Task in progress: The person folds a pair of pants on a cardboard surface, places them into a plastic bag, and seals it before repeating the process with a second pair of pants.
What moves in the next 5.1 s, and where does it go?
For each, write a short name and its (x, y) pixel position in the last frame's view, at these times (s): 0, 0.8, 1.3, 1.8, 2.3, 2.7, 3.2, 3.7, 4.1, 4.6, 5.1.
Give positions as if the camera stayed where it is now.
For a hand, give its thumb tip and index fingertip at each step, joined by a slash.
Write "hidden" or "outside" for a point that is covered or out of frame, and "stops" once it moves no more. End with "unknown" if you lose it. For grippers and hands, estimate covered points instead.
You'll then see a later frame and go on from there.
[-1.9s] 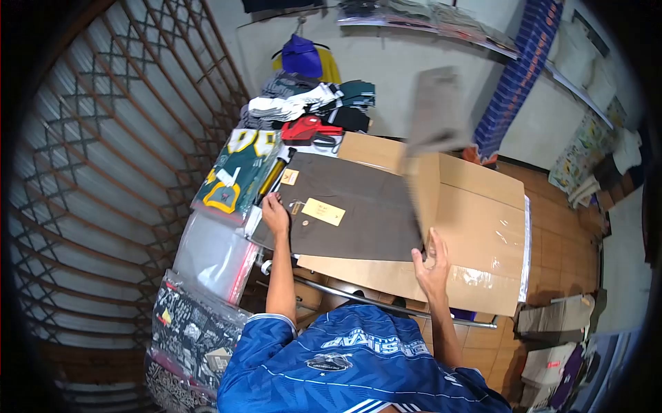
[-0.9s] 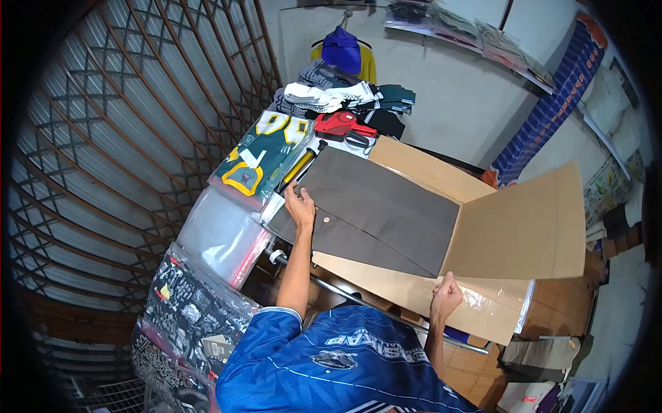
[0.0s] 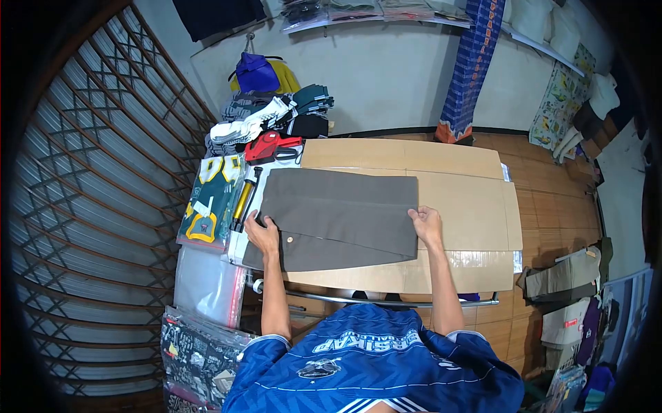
dark gray-brown pants: (339, 219) (401, 224) (402, 222) (401, 223) (402, 224) (405, 223) (368, 225) (353, 258) (362, 223) (362, 225) (359, 228)
cardboard folding board: (424, 217) (424, 217) (424, 217) (424, 217) (425, 214) (441, 212) (424, 198) (374, 196) (445, 205) (414, 215) (414, 215)
left hand: (265, 217)/(255, 211) (333, 207)/(322, 206) (334, 208)/(323, 207) (334, 210)/(323, 209) (333, 213)/(323, 211) (333, 213)/(323, 210) (329, 212)/(322, 212) (313, 208)/(314, 207) (318, 204)/(317, 208) (322, 212)/(321, 219) (323, 214)/(318, 217)
right hand: (410, 210)/(416, 214) (477, 211)/(481, 214) (479, 210)/(483, 212) (479, 210)/(483, 211) (506, 237)/(523, 235) (553, 244)/(547, 236) (443, 226)/(427, 219) (386, 239)/(405, 216) (429, 241)/(424, 255) (404, 224)/(408, 224) (359, 200)/(372, 178)

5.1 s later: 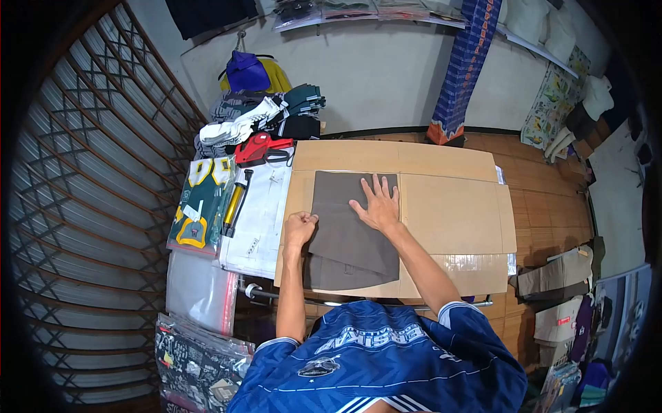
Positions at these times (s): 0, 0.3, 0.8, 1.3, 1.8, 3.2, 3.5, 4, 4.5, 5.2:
dark gray-brown pants: (352, 231) (355, 231) (338, 222) (349, 209) stops
clear plastic zip bag: hidden hidden hidden hidden hidden (195, 296) (196, 294) (194, 290) (198, 285) (393, 228)
left hand: (315, 218)/(311, 221) (348, 221)/(326, 202) (363, 192)/(336, 181) (397, 201)/(374, 173) (404, 210)/(384, 177) (242, 284)/(235, 282) (232, 292)/(224, 290) (214, 303)/(212, 303) (217, 270)/(210, 271) (441, 237)/(437, 232)
right hand: (353, 204)/(366, 181) (356, 201)/(367, 180) (386, 216)/(394, 200) (474, 240)/(485, 228) (481, 229)/(494, 217) (446, 213)/(462, 201) (446, 213)/(463, 201) (446, 213)/(462, 202) (446, 214)/(462, 203) (466, 235)/(474, 212)

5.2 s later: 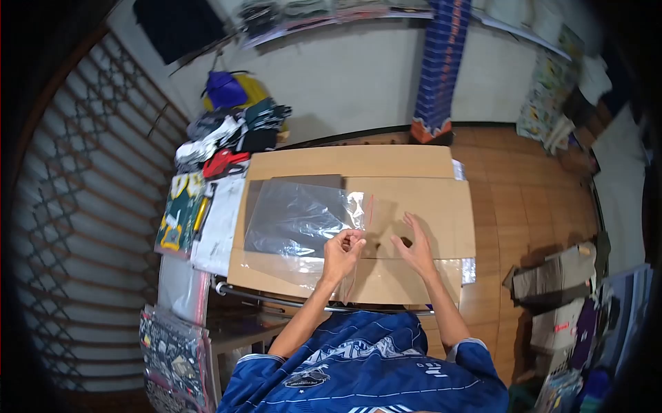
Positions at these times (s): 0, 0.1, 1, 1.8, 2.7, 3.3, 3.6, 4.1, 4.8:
clear plastic zip bag: (308, 232) (328, 230) (471, 192) (482, 224) (473, 215) (457, 218) (437, 224) (427, 226) (423, 220)
left hand: (363, 241)/(359, 236) (386, 244)/(383, 238) (442, 225)/(451, 224) (473, 179)/(467, 175) (464, 171)/(460, 170) (434, 177)/(434, 174) (397, 178)/(399, 175) (372, 178)/(375, 176) (322, 198)/(328, 181)
right hand: (395, 239)/(407, 214) (405, 230)/(417, 206) (503, 238)/(503, 240) (490, 255)/(493, 256) (479, 259)/(480, 264) (441, 266)/(444, 269) (394, 265)/(398, 267) (370, 266)/(373, 269) (373, 236)/(380, 228)

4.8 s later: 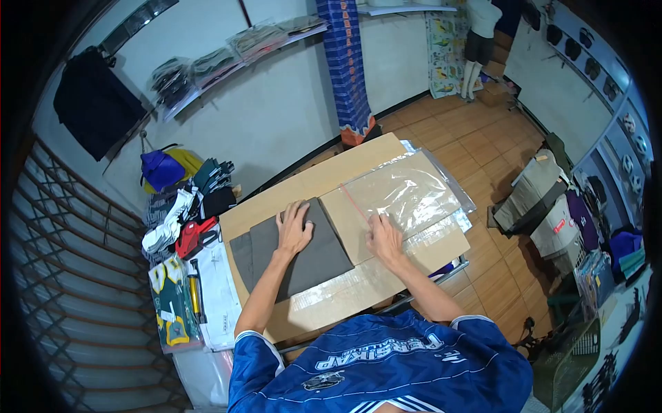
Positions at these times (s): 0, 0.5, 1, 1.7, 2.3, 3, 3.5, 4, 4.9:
dark gray-brown pants: (295, 251) (297, 245) (311, 233) (314, 231) (318, 231) (338, 226) (348, 221) (375, 211) (412, 192)
left hand: (308, 223)/(306, 205) (329, 218)/(330, 202) (348, 204)/(347, 189) (355, 268)/(353, 242) (364, 257)/(357, 232) (330, 244)/(313, 225) (338, 246)/(317, 231) (346, 251)/(331, 227) (395, 238)/(381, 209)
right hand: (372, 232)/(374, 222) (361, 207)/(366, 208) (365, 218)/(366, 214) (379, 254)/(379, 243) (376, 257)/(380, 249) (375, 251)/(378, 252) (373, 252)/(376, 252) (377, 257)/(381, 258) (404, 244)/(406, 243)

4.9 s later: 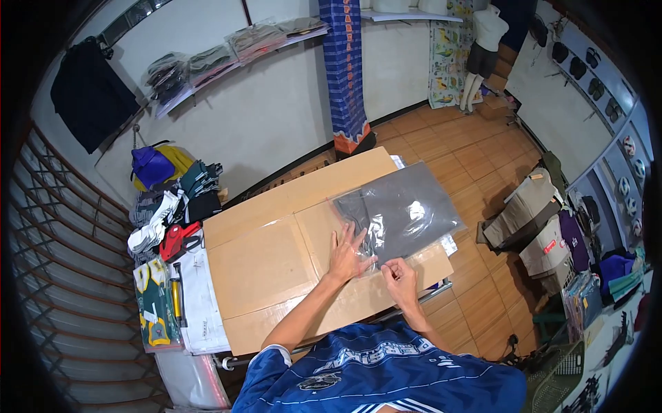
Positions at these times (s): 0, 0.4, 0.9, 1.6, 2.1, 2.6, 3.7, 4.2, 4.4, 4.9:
dark gray-brown pants: (396, 215) (404, 210) (403, 211) (430, 192) (486, 146) (402, 198) (373, 219) (375, 225) stops
clear plastic zip bag: (396, 215) (403, 211) (398, 213) (427, 193) (485, 147) (400, 204) (376, 228) (378, 233) stops
left hand: (375, 259)/(364, 229) (378, 257)/(364, 230) (350, 250)/(346, 244) (347, 247)/(344, 244) (350, 246)/(345, 241) (358, 266)/(353, 264) (362, 277)/(362, 281) (339, 292)/(344, 296) stops
right hand: (384, 267)/(386, 266) (436, 243)/(440, 241) (438, 199)/(438, 200) (461, 175)/(460, 171) (512, 146)/(511, 139) (431, 169)/(423, 160) (432, 265)/(434, 264) (431, 270)/(430, 275) (434, 272)/(431, 277) (433, 275)/(430, 279)

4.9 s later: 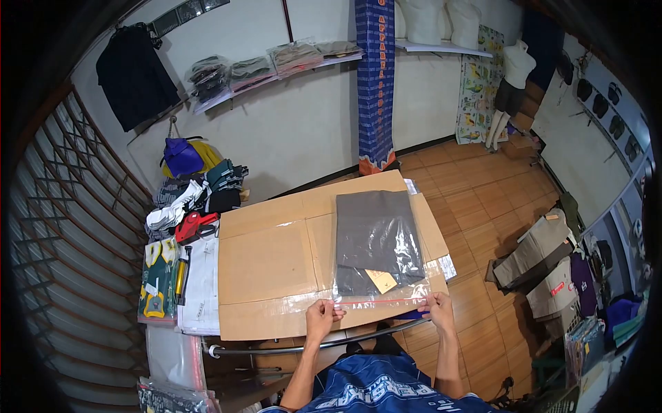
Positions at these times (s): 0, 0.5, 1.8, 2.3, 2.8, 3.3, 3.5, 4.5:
left hand: (331, 300)/(335, 305) (335, 300)/(338, 306) (347, 300)/(349, 304) (351, 299)/(355, 305) (358, 297)/(361, 307) (362, 297)/(365, 305) (364, 298)/(365, 307) (372, 297)/(375, 305)
right hand: (428, 295)/(425, 299) (424, 294)/(420, 298) (416, 294)/(413, 298) (412, 295)/(409, 297) (407, 295)/(403, 300) (402, 295)/(399, 301) (402, 294)/(398, 300) (396, 295)/(391, 301)

